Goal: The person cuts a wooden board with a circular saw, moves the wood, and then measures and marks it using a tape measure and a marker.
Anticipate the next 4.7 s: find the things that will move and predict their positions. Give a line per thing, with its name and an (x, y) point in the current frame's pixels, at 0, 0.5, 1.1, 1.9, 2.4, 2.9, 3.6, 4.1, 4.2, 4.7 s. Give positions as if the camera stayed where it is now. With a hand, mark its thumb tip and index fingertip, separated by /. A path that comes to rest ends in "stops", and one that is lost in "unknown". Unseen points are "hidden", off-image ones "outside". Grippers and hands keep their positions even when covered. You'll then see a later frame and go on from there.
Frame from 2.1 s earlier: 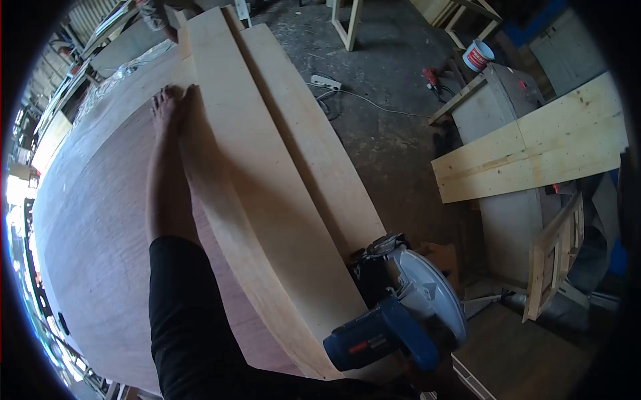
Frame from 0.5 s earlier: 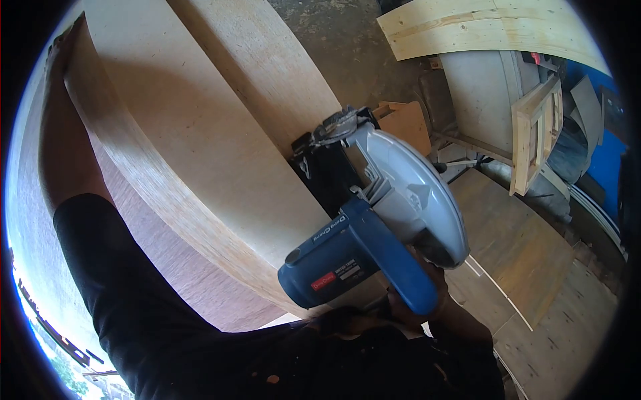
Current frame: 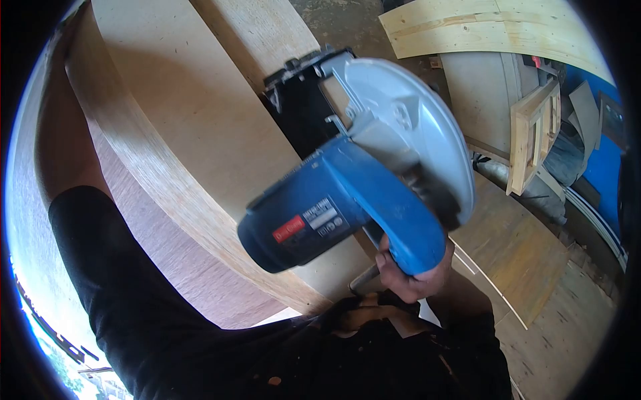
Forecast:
blue circular saw: (359, 170) (359, 174) (425, 193) (407, 211) (369, 207) (365, 197) (372, 207) (370, 209) (369, 206) (356, 172)
left hand: (81, 24)/(72, 34) (70, 33)/(66, 40) (414, 310)/(401, 290) (256, 324)/(231, 325) (234, 314)/(207, 318) unknown
right hand: (379, 275)/(395, 201) (372, 245)/(380, 191) (400, 264)/(399, 223) (379, 259)/(382, 225) (370, 242)/(366, 193) (364, 231)/(359, 184) (370, 241)/(364, 189) (367, 241)/(361, 192) (366, 240)/(359, 192) (349, 212)/(338, 157)

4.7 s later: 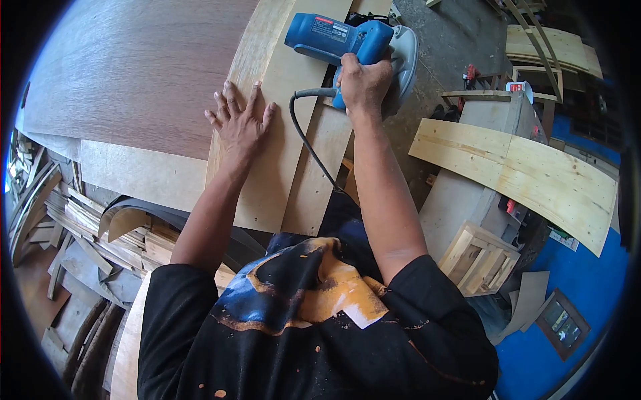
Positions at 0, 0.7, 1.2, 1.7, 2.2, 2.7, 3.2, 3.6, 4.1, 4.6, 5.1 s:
blue circular saw: (364, 50) (379, 6) outside outside outside outside outside outside outside outside outside
right hand: (349, 57)/(361, 47) (368, 7)/(370, 13) outside/(370, 2) outside outside outside outside outside outside outside outside

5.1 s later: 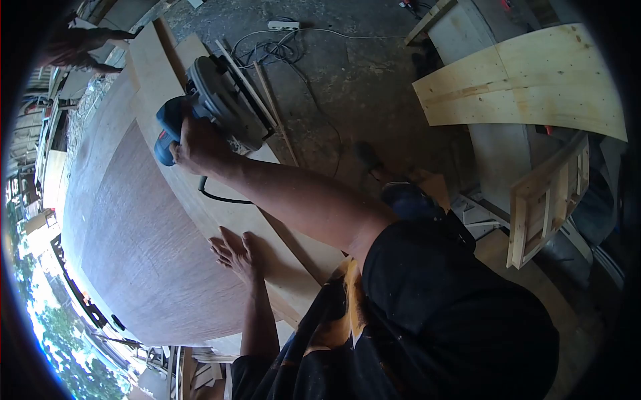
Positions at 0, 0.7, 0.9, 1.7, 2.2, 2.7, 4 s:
blue circular saw: (208, 110) (186, 117) (177, 123) (168, 116) (178, 102) (172, 94) (162, 101)
right hand: (176, 146)/(189, 106) (170, 134)/(179, 102) (163, 137)/(176, 115) (167, 123)/(184, 129) (175, 104)/(184, 109) (170, 98)/(177, 102) (141, 102)/(159, 98)

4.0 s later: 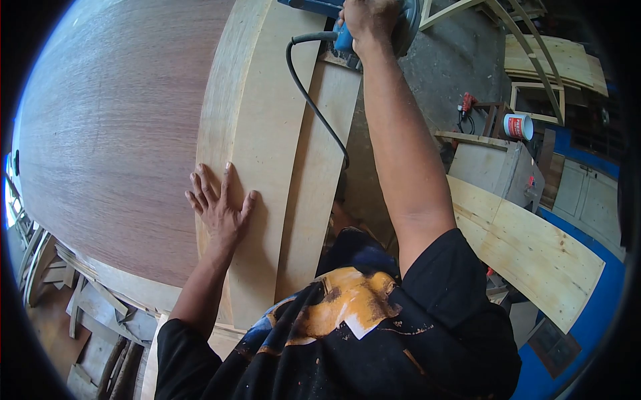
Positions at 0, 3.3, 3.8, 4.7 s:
blue circular saw: (361, 14) hidden outside outside

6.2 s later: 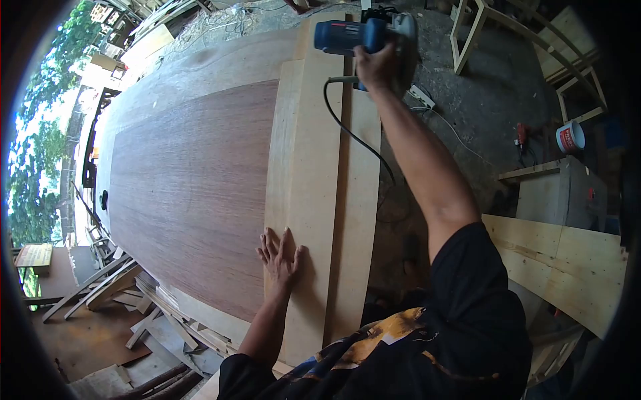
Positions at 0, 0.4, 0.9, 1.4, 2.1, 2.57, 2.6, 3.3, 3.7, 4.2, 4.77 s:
blue circular saw: (375, 40) (494, 149) (499, 254) (508, 258) (522, 228) (526, 197) (525, 195) (506, 164) (509, 183) (504, 233) (511, 204)
long pale layered wooden saw guide: (322, 190) (322, 190) (322, 190) (322, 190) (322, 190) (322, 190) (322, 190) (324, 193) (311, 195) (249, 201) (257, 209)
left hand: (302, 247)/(285, 229) (302, 249)/(284, 231) (302, 249)/(288, 231) (383, 163)/(372, 144) (378, 70)/(373, 59) (385, 131)/(374, 109) (385, 139)/(374, 119) (333, 265)/(296, 261) (316, 276)/(287, 262) (250, 259)/(229, 249) (368, 253)/(358, 233)
right hand: (359, 47)/(383, 36) (495, 159)/(503, 148) (505, 252)/(512, 245) (515, 259)/(520, 252) (531, 228)/(533, 225) (530, 196)/(532, 190) (529, 194)/(531, 187) (510, 162)/(511, 158) (514, 179)/(516, 175) (513, 230)/(515, 229) (520, 201)/(521, 201)

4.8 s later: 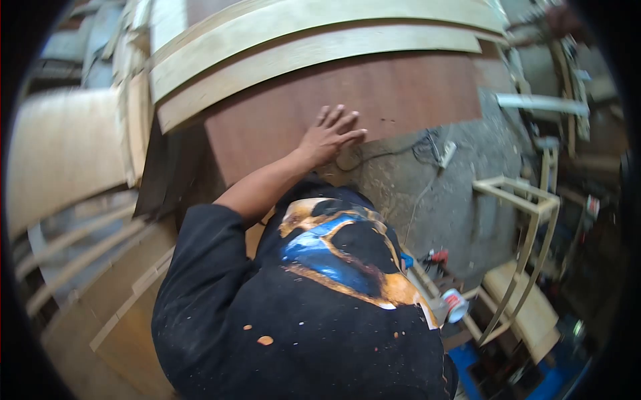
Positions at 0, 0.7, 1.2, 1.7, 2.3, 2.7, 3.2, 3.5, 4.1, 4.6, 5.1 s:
blue circular saw: (406, 261) (420, 225) (400, 226) (387, 232) (373, 217) (387, 198) (385, 196) stops
large reddish-brown plywood sheet: (311, 95) (311, 95) (311, 95) (311, 95) (311, 95) (311, 95) (311, 95) (311, 95) (311, 95) outside outside
left hand: (342, 147)/(362, 130) (247, 188)/(224, 170) (232, 183)/(225, 162) (233, 184)/(224, 162) (334, 162)/(346, 134) (318, 148)/(346, 128) (299, 147)/(293, 120) (286, 147)/(276, 124) (337, 158)/(345, 135) (230, 143)/(222, 143) (206, 153)/(207, 154)
right hand: (411, 269)/(411, 270) (424, 226)/(432, 222) (407, 230)/(408, 232) (396, 232)/(398, 233) (374, 212)/(377, 216) (381, 198)/(385, 202) (379, 196)/(384, 201) (370, 192)/(376, 197) (420, 188)/(421, 187) (481, 94)/(482, 102) (473, 95)/(464, 105)

